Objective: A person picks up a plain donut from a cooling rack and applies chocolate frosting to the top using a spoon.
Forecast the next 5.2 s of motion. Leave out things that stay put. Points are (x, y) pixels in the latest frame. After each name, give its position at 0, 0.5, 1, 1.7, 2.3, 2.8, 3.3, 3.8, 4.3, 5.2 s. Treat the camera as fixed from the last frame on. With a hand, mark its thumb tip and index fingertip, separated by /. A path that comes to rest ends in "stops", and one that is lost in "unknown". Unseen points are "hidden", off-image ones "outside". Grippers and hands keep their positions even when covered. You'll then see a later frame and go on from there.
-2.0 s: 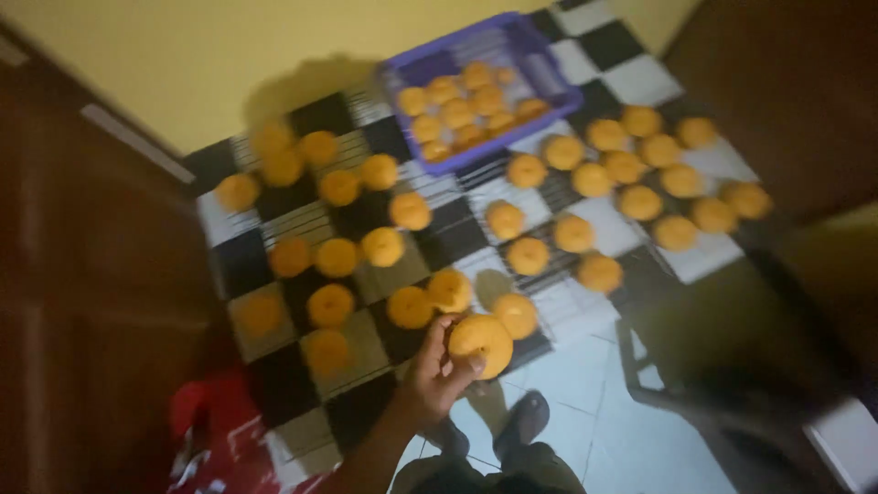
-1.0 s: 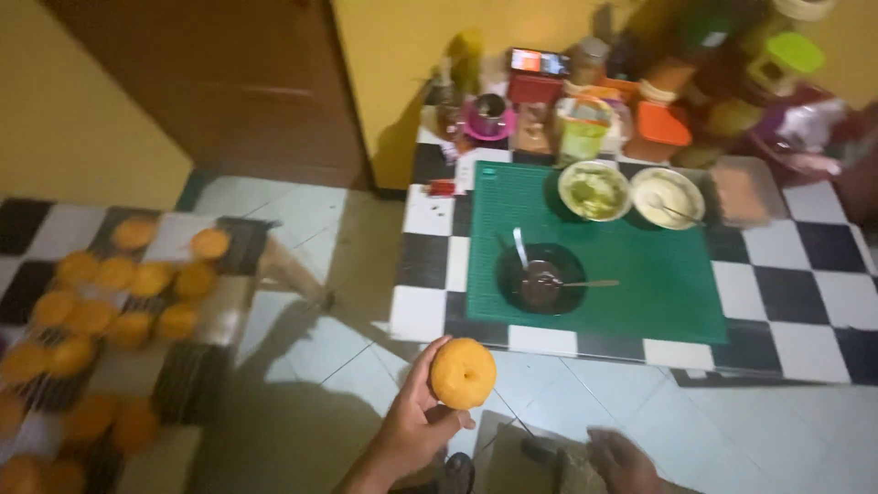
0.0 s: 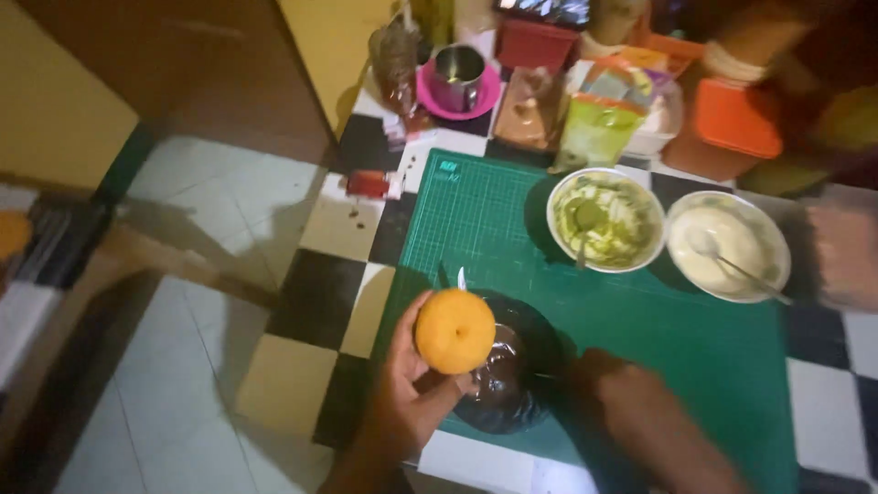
round golden donut: (456, 331) (457, 441) (425, 456) (427, 425) (502, 437) (499, 440) (507, 451) (513, 459) (512, 460) (516, 467)
metal spoon coated in chocolate: (546, 376) (548, 407) (537, 383) (541, 387) (574, 393) (575, 411) (569, 455) (567, 454) (583, 447) (576, 465)
left hand: (471, 387)/(432, 297) (490, 488)/(429, 430) outside/(387, 425) (460, 467)/(400, 402) (523, 486)/(471, 393) (519, 492)/(466, 398) outside/(481, 405) outside/(485, 411) outside/(494, 418) outside/(495, 432)
right hand: (570, 395)/(572, 392) (557, 441)/(571, 429) (577, 402)/(560, 384) (569, 377)/(553, 391) (612, 405)/(600, 396) (619, 432)/(604, 416) (619, 474)/(607, 465) (615, 471)/(601, 463) (630, 469)/(617, 463) (624, 486)/(605, 473)

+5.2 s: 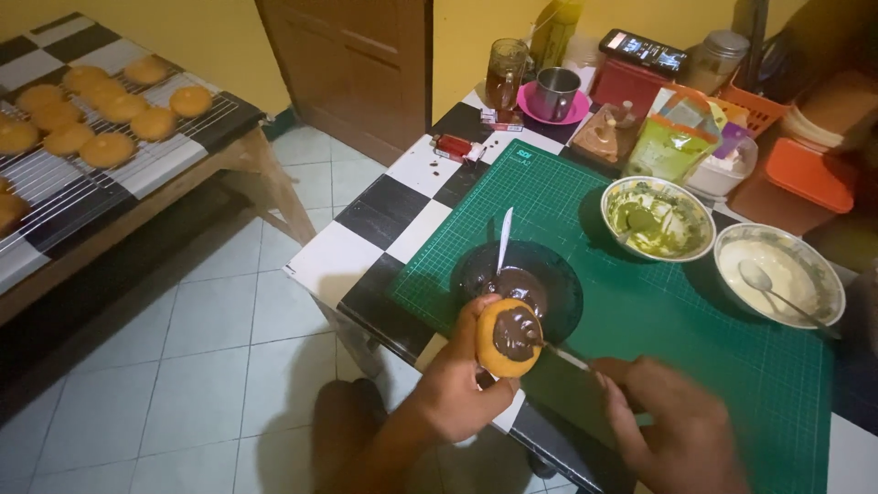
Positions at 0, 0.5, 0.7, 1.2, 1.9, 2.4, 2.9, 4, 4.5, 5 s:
metal spoon coated in chocolate: (565, 357) (559, 370) (560, 377) (564, 358) (565, 382) (572, 368) (564, 377) (568, 377) (569, 371) (577, 373)
left hand: (514, 384)/(500, 302) (513, 387)/(498, 308) (516, 389)/(496, 308) (519, 398)/(494, 303) (524, 402)/(506, 303) (522, 406)/(504, 307) (528, 402)/(497, 299) (535, 395)/(493, 299) (538, 400)/(499, 308) (530, 404)/(509, 298)
right hand: (607, 390)/(592, 375) (604, 397)/(592, 384) (606, 401)/(603, 403) (612, 394)/(593, 376) (602, 408)/(590, 394) (619, 401)/(606, 386) (602, 405)/(600, 406) (613, 405)/(597, 391) (611, 405)/(597, 379) (618, 402)/(605, 387)

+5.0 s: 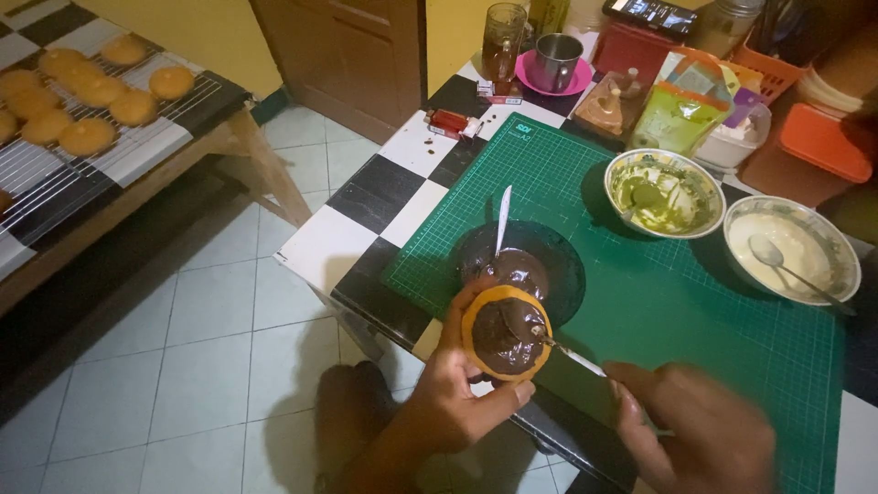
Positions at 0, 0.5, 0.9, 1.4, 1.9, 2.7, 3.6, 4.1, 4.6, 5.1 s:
left hand: (527, 391)/(503, 281) (530, 379)/(481, 278) (524, 378)/(483, 281) (532, 382)/(478, 297) (535, 373)/(488, 285) (533, 379)/(487, 284) (531, 380)/(488, 289) (534, 377)/(491, 274) (534, 383)/(499, 288) (538, 389)/(496, 294)
right hand: (619, 388)/(606, 372) (607, 383)/(594, 369) (613, 386)/(595, 370) (613, 383)/(616, 389) (602, 390)/(591, 379) (612, 395)/(588, 376) (607, 392)/(593, 377) (612, 387)/(598, 363) (626, 392)/(609, 372) (615, 394)/(595, 382)

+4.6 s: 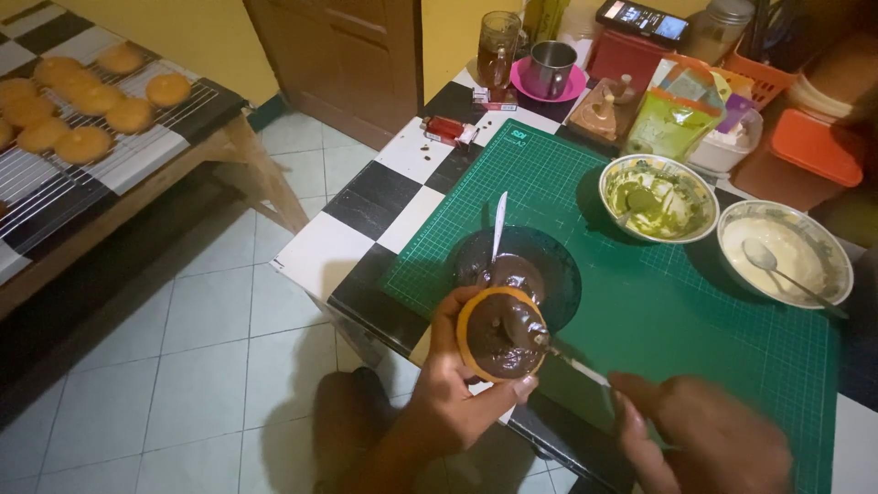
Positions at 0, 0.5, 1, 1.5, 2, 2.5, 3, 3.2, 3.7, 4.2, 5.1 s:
metal spoon coated in chocolate: (576, 365) (564, 375) (574, 357) (567, 362) (574, 359) (563, 362) (564, 359) (572, 355) (572, 365) (568, 358) (564, 349)
left hand: (530, 391)/(494, 296) (534, 397)/(491, 302) (529, 385)/(488, 290) (531, 382)/(489, 290) (527, 382)/(472, 298) (524, 371)/(478, 289) (519, 372)/(481, 300) (521, 378)/(481, 301) (522, 377)/(482, 296) (524, 376)/(475, 298) (527, 379)/(482, 288)
right hand: (621, 399)/(604, 379) (611, 401)/(590, 390) (624, 392)/(605, 381) (607, 391)/(594, 378) (621, 390)/(607, 376) (607, 392)/(598, 381) (606, 389)/(599, 377) (618, 389)/(601, 379) (610, 394)/(594, 381) (609, 391)/(595, 383) (603, 383)/(595, 367)

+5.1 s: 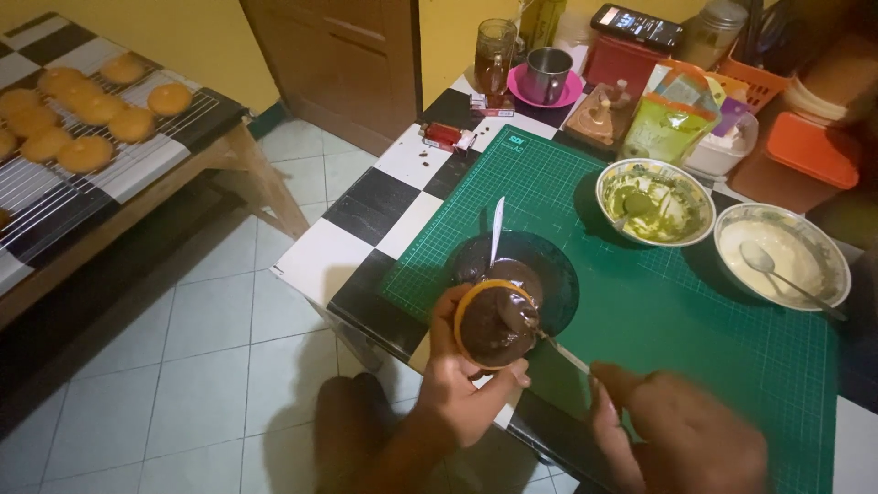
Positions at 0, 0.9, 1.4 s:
round golden donut: (497, 324) (496, 333) (520, 296)
metal spoon coated in chocolate: (562, 351) (563, 373) (558, 325)
left hand: (526, 381)/(481, 291) (524, 379)/(485, 300) (537, 350)/(503, 255)
right hand: (601, 384)/(593, 369) (597, 402)/(606, 424) (568, 340)/(572, 337)

